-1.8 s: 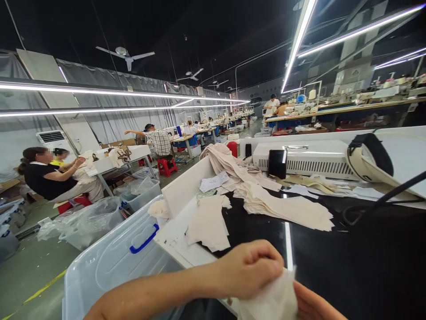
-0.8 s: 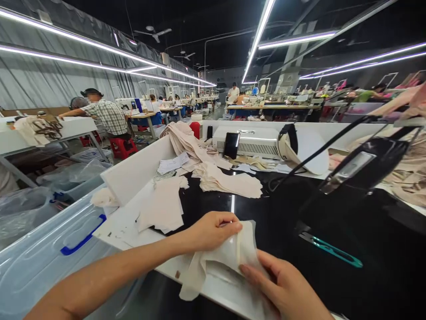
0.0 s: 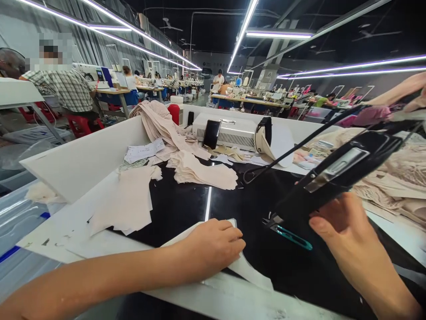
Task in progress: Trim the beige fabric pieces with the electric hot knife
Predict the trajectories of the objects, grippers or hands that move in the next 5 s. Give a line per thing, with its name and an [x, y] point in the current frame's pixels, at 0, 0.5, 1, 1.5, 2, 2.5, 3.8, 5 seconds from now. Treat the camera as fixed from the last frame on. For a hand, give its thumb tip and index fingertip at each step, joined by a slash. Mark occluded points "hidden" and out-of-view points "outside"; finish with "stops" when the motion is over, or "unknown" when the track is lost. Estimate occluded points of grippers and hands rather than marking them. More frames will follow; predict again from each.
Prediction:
beige fabric piece: [238, 260] [245, 270] [247, 273] [243, 274] [242, 275] [242, 275] [225, 238] [193, 221]
black electric hot knife: [333, 176] [296, 168] [291, 168] [287, 170] [291, 169] [286, 170] [328, 180] [359, 197]
left hand: [239, 253]/[236, 250] [243, 255]/[237, 241] [245, 256]/[239, 242] [240, 252]/[236, 242] [238, 255]/[235, 245] [238, 253]/[235, 243] [221, 221]/[221, 219] [243, 272]/[241, 253]
right hand: [298, 211]/[312, 184] [269, 171]/[289, 167] [268, 174]/[286, 159] [267, 175]/[281, 162] [270, 173]/[281, 168] [264, 174]/[279, 166] [299, 181]/[306, 180] [313, 200]/[320, 190]

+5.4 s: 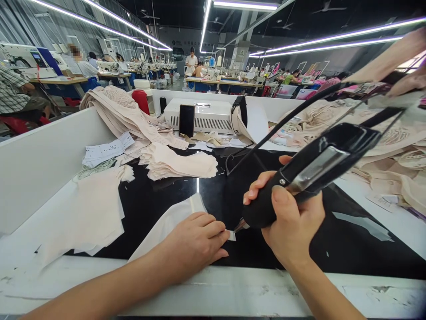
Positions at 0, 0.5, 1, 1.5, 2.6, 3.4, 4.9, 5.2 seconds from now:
beige fabric piece: [174, 218] [174, 215] [184, 209] [183, 210] [183, 209] [184, 209] [178, 238] [177, 239]
black electric hot knife: [310, 173] [313, 176] [321, 186] [296, 170] [312, 177] [314, 184] [259, 157] [248, 159]
left hand: [229, 253]/[226, 238] [225, 246]/[225, 237] [212, 233]/[216, 240] [214, 233]/[216, 239] [211, 234]/[214, 242] [212, 233]/[214, 241] [201, 233]/[207, 211] [199, 232]/[202, 213]
right hand: [269, 180]/[276, 173] [268, 186]/[280, 168] [280, 196]/[293, 173] [258, 177]/[273, 161] [270, 183]/[287, 166] [269, 189]/[286, 172] [230, 163]/[240, 166] [222, 164]/[233, 167]

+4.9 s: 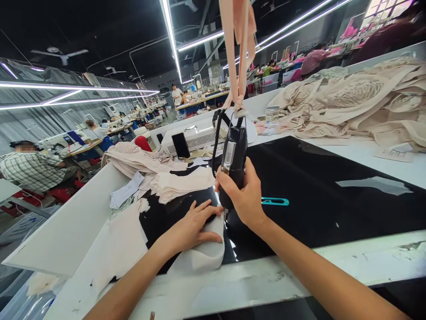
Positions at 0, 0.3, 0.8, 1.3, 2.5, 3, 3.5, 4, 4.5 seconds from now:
black electric hot knife: [234, 160] [228, 164] [229, 162] [218, 165] [232, 162] [235, 167] [234, 167] stops
left hand: [223, 243]/[223, 220] [221, 243]/[219, 223] [223, 245]/[219, 226] [224, 246]/[226, 221] [231, 246]/[215, 235] [231, 245]/[216, 236] stops
right hand: [213, 172]/[225, 171] [207, 175]/[220, 174] [208, 174]/[221, 172] [199, 181]/[211, 177] [212, 173]/[222, 172] [215, 179]/[225, 178] [212, 180]/[223, 178] stops

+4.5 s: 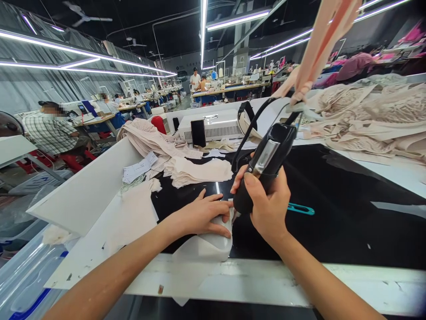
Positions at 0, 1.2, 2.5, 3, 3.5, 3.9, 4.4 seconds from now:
beige fabric piece: [206, 246] [219, 234] [222, 242] stops
black electric hot knife: [266, 162] [287, 165] [262, 152] [249, 153] [257, 157] [272, 154] [259, 155]
left hand: [236, 238]/[223, 227] [202, 230]/[219, 238] [218, 223]/[225, 220] [218, 223]/[224, 223] [217, 223]/[223, 224] [218, 222]/[224, 221] [220, 229]/[224, 230]
right hand: [240, 170]/[249, 171] [250, 176]/[266, 171] [233, 158]/[252, 152] [223, 160]/[241, 157] [229, 164]/[247, 154] [240, 162]/[257, 155] [230, 164]/[245, 163]

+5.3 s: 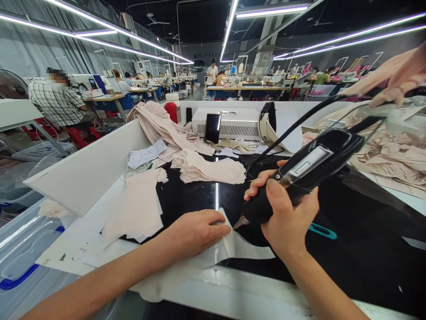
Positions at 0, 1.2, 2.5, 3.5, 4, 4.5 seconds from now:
beige fabric piece: [223, 246] [239, 246] [231, 239] [224, 238] [225, 194] [208, 170]
black electric hot knife: [303, 172] [365, 198] [316, 178] [365, 154] stops
left hand: [222, 233]/[227, 234] [233, 244]/[234, 248] [239, 252]/[242, 248] [233, 225]/[229, 227] [214, 154]/[219, 149] [194, 157]/[190, 152]
right hand: [263, 176]/[278, 169] [302, 198]/[323, 187] [272, 181]/[287, 182] unknown

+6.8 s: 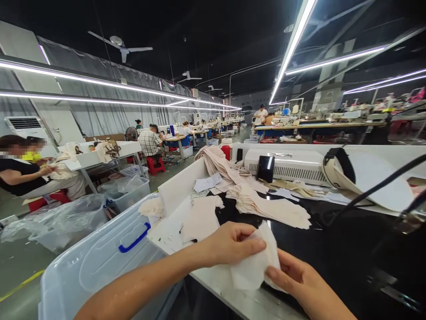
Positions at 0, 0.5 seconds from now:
left hand: [279, 248]/[256, 253] [267, 245]/[259, 254]

